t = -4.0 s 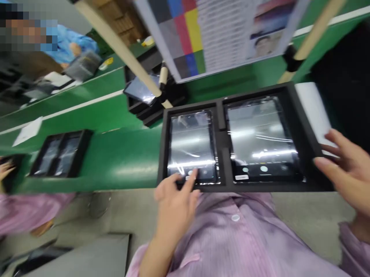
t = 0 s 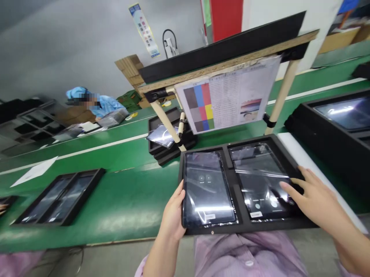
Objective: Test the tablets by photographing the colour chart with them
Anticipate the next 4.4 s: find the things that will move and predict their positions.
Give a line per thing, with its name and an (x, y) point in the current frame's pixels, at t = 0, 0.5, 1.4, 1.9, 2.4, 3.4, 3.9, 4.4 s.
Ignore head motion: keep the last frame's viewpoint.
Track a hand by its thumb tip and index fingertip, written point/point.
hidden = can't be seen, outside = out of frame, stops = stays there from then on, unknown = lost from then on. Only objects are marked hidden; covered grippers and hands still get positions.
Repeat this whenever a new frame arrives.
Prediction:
black tablet: (208, 189) (196, 199) stops
black tablet: (263, 182) (278, 190) (233, 145) (233, 146) (238, 183) (265, 181) stops
left hand: (172, 191)/(172, 181) (189, 201)/(189, 186) (222, 200)/(174, 176) (225, 200)/(175, 178) (176, 193)/(175, 174) (202, 194)/(202, 181) (185, 197)/(185, 186) (193, 197)/(197, 188)
right hand: (265, 185)/(272, 188) (268, 187)/(268, 156) (256, 160)/(226, 157) (255, 160)/(226, 155) (282, 176)/(252, 133) (253, 181)/(242, 179) (282, 180)/(263, 178) (287, 184)/(263, 179)

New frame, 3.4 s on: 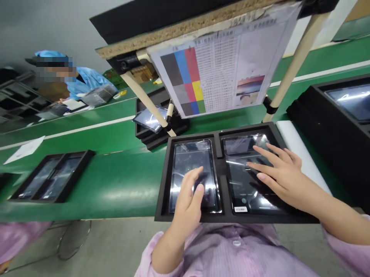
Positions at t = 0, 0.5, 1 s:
left hand: (185, 184)/(188, 170) (170, 184)/(172, 173) (178, 185)/(184, 176)
right hand: (241, 173)/(230, 169) (272, 174)/(252, 170) (276, 178)/(252, 171)

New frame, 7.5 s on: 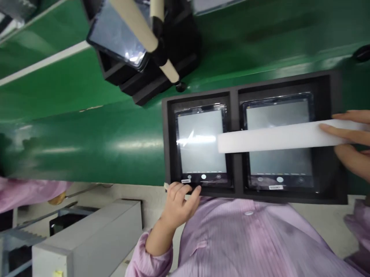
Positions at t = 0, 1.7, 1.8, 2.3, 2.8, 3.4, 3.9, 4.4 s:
black tablet: (202, 145) (202, 145) (202, 145) (205, 154) (229, 156) hidden hidden hidden
left hand: (184, 195)/(189, 192) (186, 188)/(188, 172) (173, 182)/(169, 164) (156, 176)/(156, 163) (152, 210)/(158, 167) (260, 208)/(168, 151) (262, 184)/(169, 169) (169, 195)/(171, 150)

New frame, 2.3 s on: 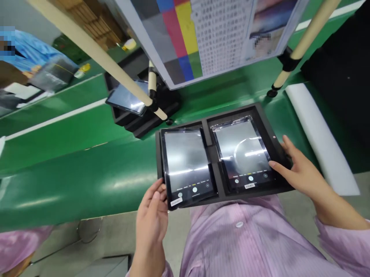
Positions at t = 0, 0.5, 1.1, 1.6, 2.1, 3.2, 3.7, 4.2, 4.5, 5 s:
black tablet: (187, 166) (191, 157) (241, 110) (246, 111) (232, 163) (189, 165) (172, 178) stops
black tablet: (243, 154) (243, 154) (243, 154) (243, 154) (243, 154) (243, 154) (247, 144) (260, 119) (242, 108) (243, 106)
left hand: (147, 190)/(148, 182) (140, 200)/(147, 175) (214, 187)/(149, 155) (220, 175)/(148, 163) (151, 184)/(153, 158) (155, 169)/(157, 164) (176, 176)/(180, 164) (219, 187)/(167, 145) (209, 173)/(148, 151) (215, 169)/(146, 153)
right hand: (252, 160)/(263, 138) (219, 171)/(206, 143) (280, 130)/(221, 133) (284, 134)/(222, 136) (303, 167)/(241, 105) (245, 150)/(248, 156) unknown

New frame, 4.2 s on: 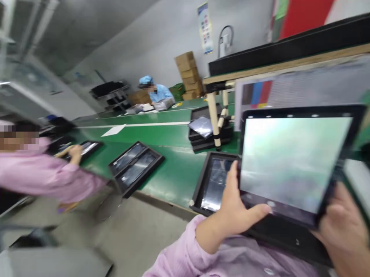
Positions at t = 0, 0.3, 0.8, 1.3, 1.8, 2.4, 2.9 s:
black tablet: (295, 165) (294, 157) (292, 157) (279, 171) (292, 191) (284, 206) (280, 206)
left hand: (256, 211)/(221, 165) (247, 201)/(209, 163) (253, 200)/(209, 163) (209, 176)/(208, 162) (218, 179)/(216, 168) (238, 200)/(238, 189) (202, 194)/(204, 186)
right hand: (316, 197)/(284, 168) (313, 176)/(262, 168) (313, 179)/(262, 172) (314, 188)/(272, 162) (310, 183)/(318, 145) (276, 208)/(265, 201) (289, 213)/(276, 202)

